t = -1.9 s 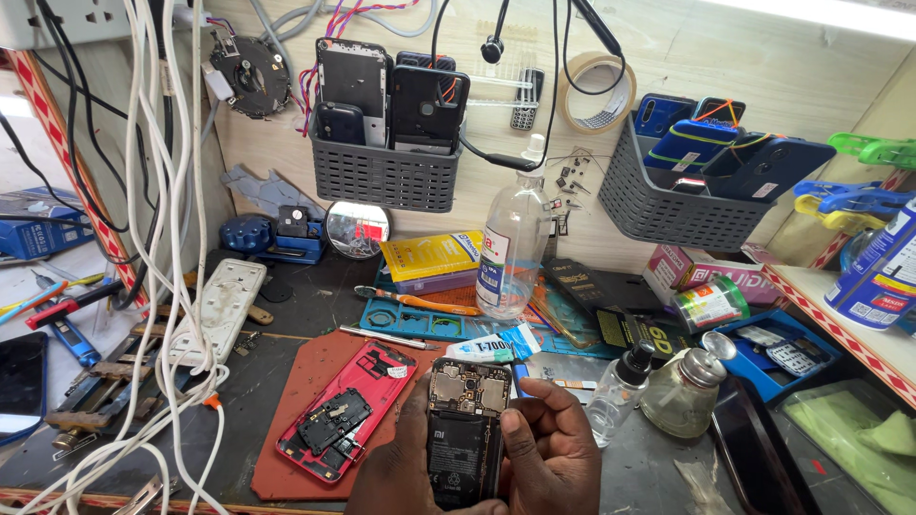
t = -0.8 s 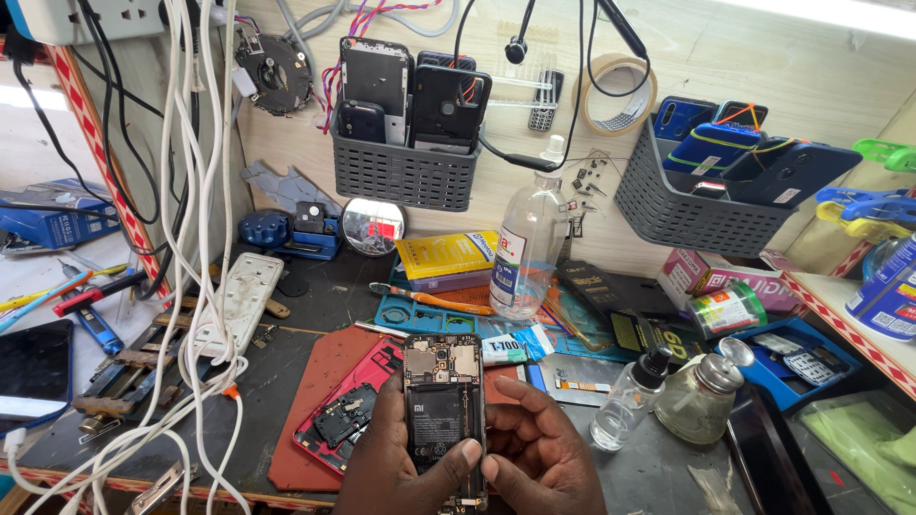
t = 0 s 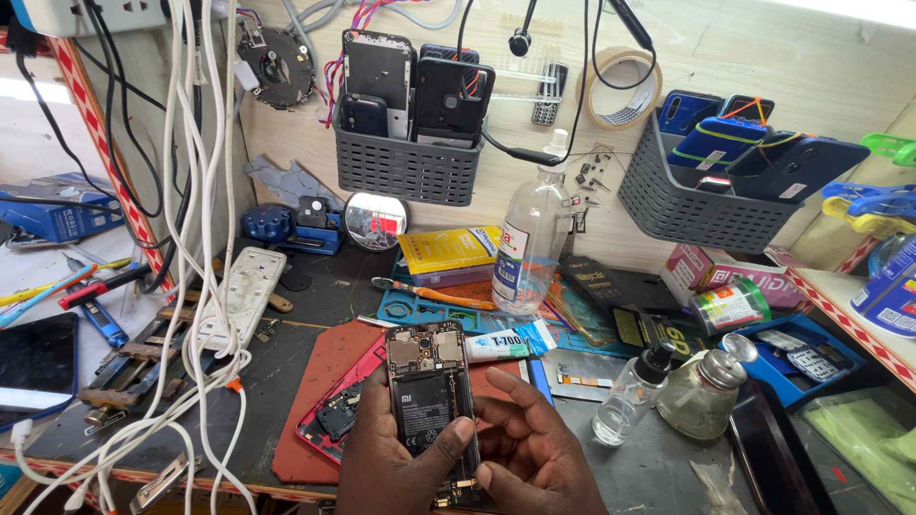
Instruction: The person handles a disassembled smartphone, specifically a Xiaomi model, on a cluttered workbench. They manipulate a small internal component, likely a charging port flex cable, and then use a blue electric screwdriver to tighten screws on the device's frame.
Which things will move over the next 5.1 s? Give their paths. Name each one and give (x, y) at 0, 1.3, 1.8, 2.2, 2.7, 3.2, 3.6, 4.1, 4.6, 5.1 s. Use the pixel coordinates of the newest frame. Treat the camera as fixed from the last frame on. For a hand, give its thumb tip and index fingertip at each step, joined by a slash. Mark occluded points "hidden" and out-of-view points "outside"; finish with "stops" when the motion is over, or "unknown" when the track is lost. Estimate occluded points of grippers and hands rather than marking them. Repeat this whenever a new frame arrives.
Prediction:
opened Xiaomi smartphone: (434, 413) (469, 434) (478, 441) (483, 446) (481, 442) (484, 445) (484, 446) (490, 449) (478, 443) (445, 420)
left hand: (460, 421)/(420, 354) (464, 481)/(451, 381) (465, 475)/(462, 391) (473, 460)/(477, 414) (470, 456)/(468, 402) (475, 466)/(469, 404) (480, 472)/(471, 401) (487, 483)/(477, 401) (485, 479)/(463, 388) (457, 473)/(426, 372)
right hand: (482, 463)/(491, 374) (520, 424)/(506, 408) (532, 422)/(520, 412) (534, 424)/(521, 406) (534, 423)/(515, 404) (540, 418)/(523, 404) (541, 424)/(523, 407) (541, 430)/(528, 418) (528, 412)/(510, 409) (490, 387)/(487, 366)

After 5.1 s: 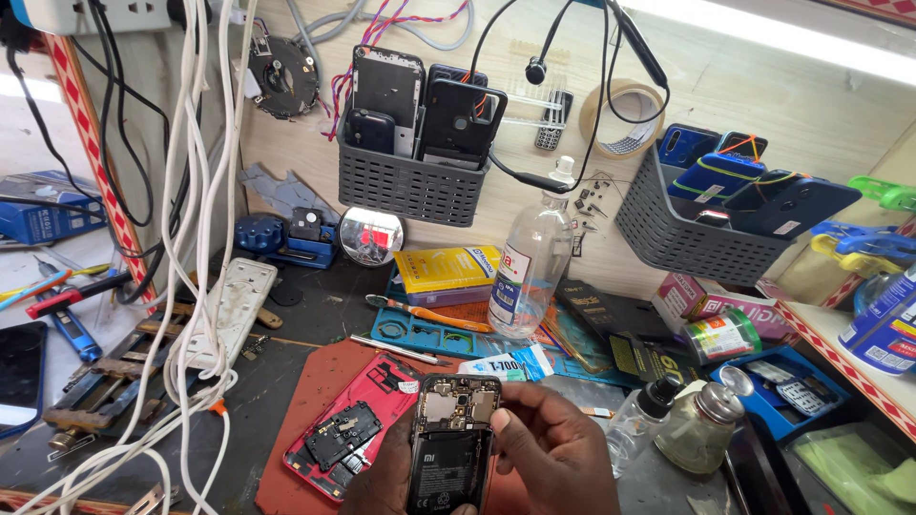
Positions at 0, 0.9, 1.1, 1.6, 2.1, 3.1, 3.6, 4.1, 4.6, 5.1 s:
left hand: (465, 507)/(431, 397) (434, 404)/(465, 403) (439, 407)/(469, 406) (446, 410)/(477, 411) (451, 416)/(481, 416) (438, 412)/(468, 414) (420, 407)/(450, 410) (425, 412)/(455, 415) (428, 412)/(457, 414) (432, 415)/(462, 419)
right hand: (500, 416)/(495, 394) (511, 434)/(518, 405) (512, 433)/(519, 404) (509, 432)/(510, 419) (513, 435)/(509, 424) (511, 441)/(518, 426) (509, 410)/(502, 408) (506, 409)/(497, 412) (503, 442)/(498, 409) (507, 442)/(510, 428)

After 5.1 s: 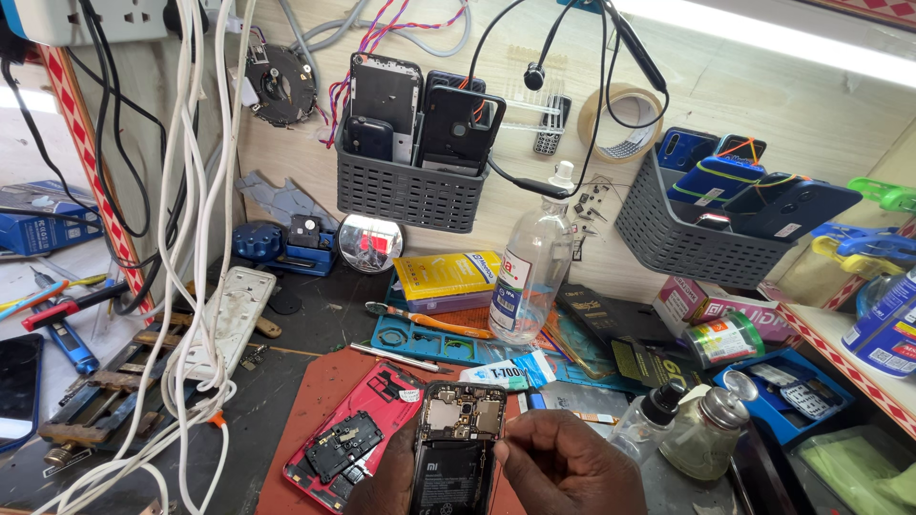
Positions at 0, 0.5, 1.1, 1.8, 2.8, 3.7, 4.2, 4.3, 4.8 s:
right hand: (508, 449)/(511, 435) (511, 438)/(512, 424) (513, 438)/(516, 419) (509, 449)/(513, 423) (507, 446)/(505, 418) (518, 432)/(510, 434) (513, 437)/(506, 431) (512, 438)/(507, 432) (519, 434)/(501, 430)

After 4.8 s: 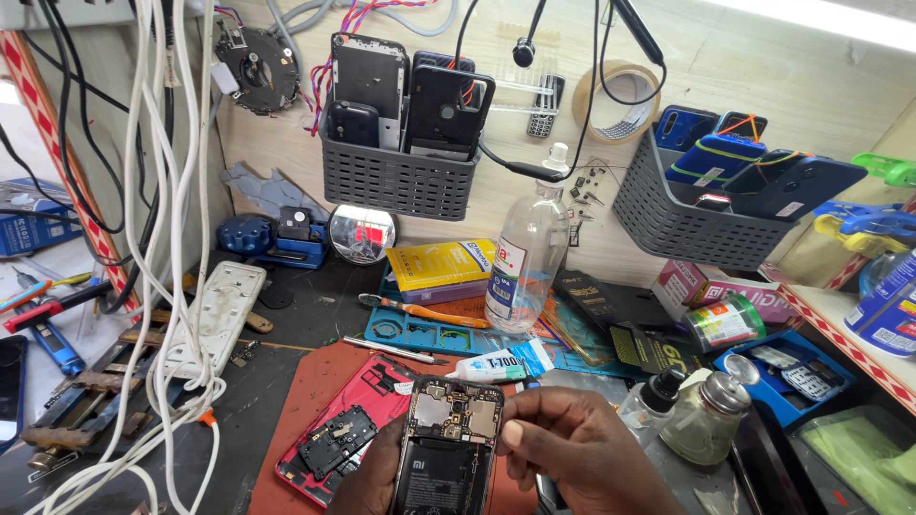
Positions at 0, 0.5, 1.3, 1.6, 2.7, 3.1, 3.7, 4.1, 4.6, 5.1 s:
opened Xiaomi smartphone: (447, 452) (447, 449) (452, 449) (449, 452) (435, 445) (413, 435) (413, 433) (411, 429) (270, 377) (283, 380)
left hand: (424, 409)/(452, 415) (426, 431)/(441, 414) (440, 495)/(431, 411) (449, 479)/(441, 402) (457, 492)/(424, 382) (431, 468)/(416, 388) (433, 457)/(405, 385) (435, 455)/(406, 382) (271, 415)/(258, 344) (272, 404)/(254, 330)
right hand: (512, 428)/(494, 424) (507, 448)/(492, 425) (508, 439)/(513, 416) (507, 435)/(496, 429) (486, 443)/(476, 444) (466, 477)/(454, 456) (473, 484)/(458, 455) (463, 494)/(457, 456) (508, 457)/(509, 424) (460, 413)/(438, 394)

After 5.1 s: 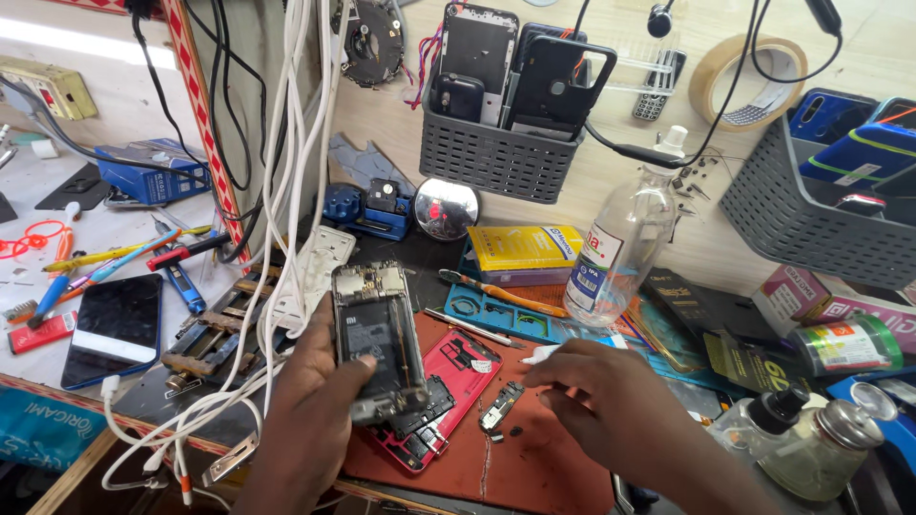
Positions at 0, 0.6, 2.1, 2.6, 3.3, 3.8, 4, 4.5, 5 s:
opened Xiaomi smartphone: (378, 343) (382, 344) (474, 357) (485, 354) (479, 345) (483, 348) (468, 346) (379, 299) (366, 297)
small black loudspeaker module: (501, 406) (502, 417) (562, 352) (522, 415) (512, 411) (515, 415) (508, 410) (416, 355) (402, 360)
left hand: (368, 364)/(353, 292) (367, 363)/(359, 292) (480, 384)/(404, 310) (481, 397)/(437, 327) (494, 421)/(427, 321) (497, 422)/(429, 325) (480, 417)/(422, 325) (395, 361)/(336, 280) (380, 364)/(312, 276)
right hand: (549, 399)/(527, 377) (505, 433)/(501, 415) (582, 357)/(550, 339) (537, 441)/(524, 404) (544, 407)/(518, 387) (547, 412)/(532, 408) (559, 357)/(540, 366) (561, 354)/(565, 339) (580, 334)/(579, 319)

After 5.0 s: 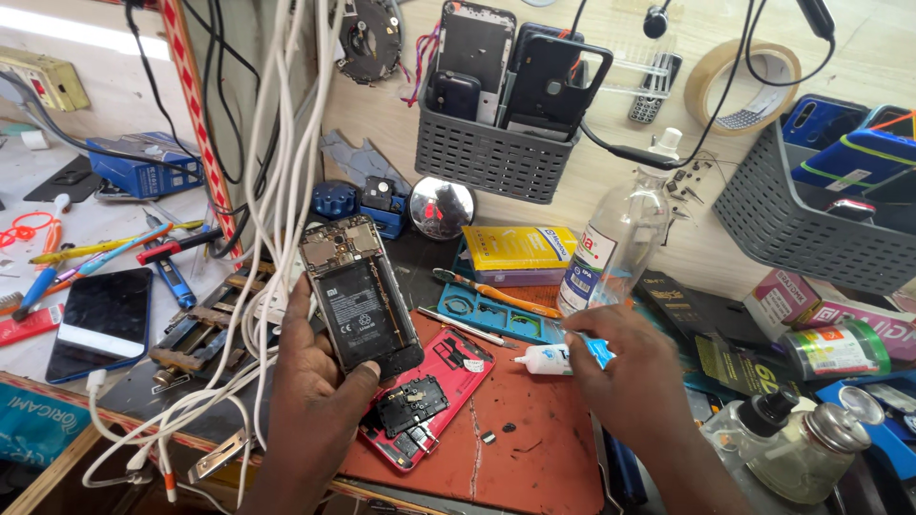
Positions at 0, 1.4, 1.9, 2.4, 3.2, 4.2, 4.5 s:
opened Xiaomi smartphone: (359, 300) (371, 308) (381, 317) (460, 361) (466, 360) (478, 360) (478, 361)
small black loudspeaker module: (394, 363) (393, 378) (426, 392) (497, 425) (513, 419) (523, 420) (525, 419)
blue electric screwdriver: (624, 466) (668, 395) (633, 400) (616, 408) (652, 417) (637, 429) (636, 432)
left hand: (372, 368)/(305, 278) (369, 378)/(324, 281) (396, 402)/(318, 298) (482, 424)/(478, 360) (494, 430)/(506, 409) (515, 444)/(518, 424) (516, 441)/(515, 423)
right hand: (572, 340)/(571, 325) (670, 403)/(717, 358) (617, 410)/(646, 391) (598, 422)/(630, 384) (622, 426)/(628, 401) (619, 441)/(625, 407) (618, 445)/(623, 411)

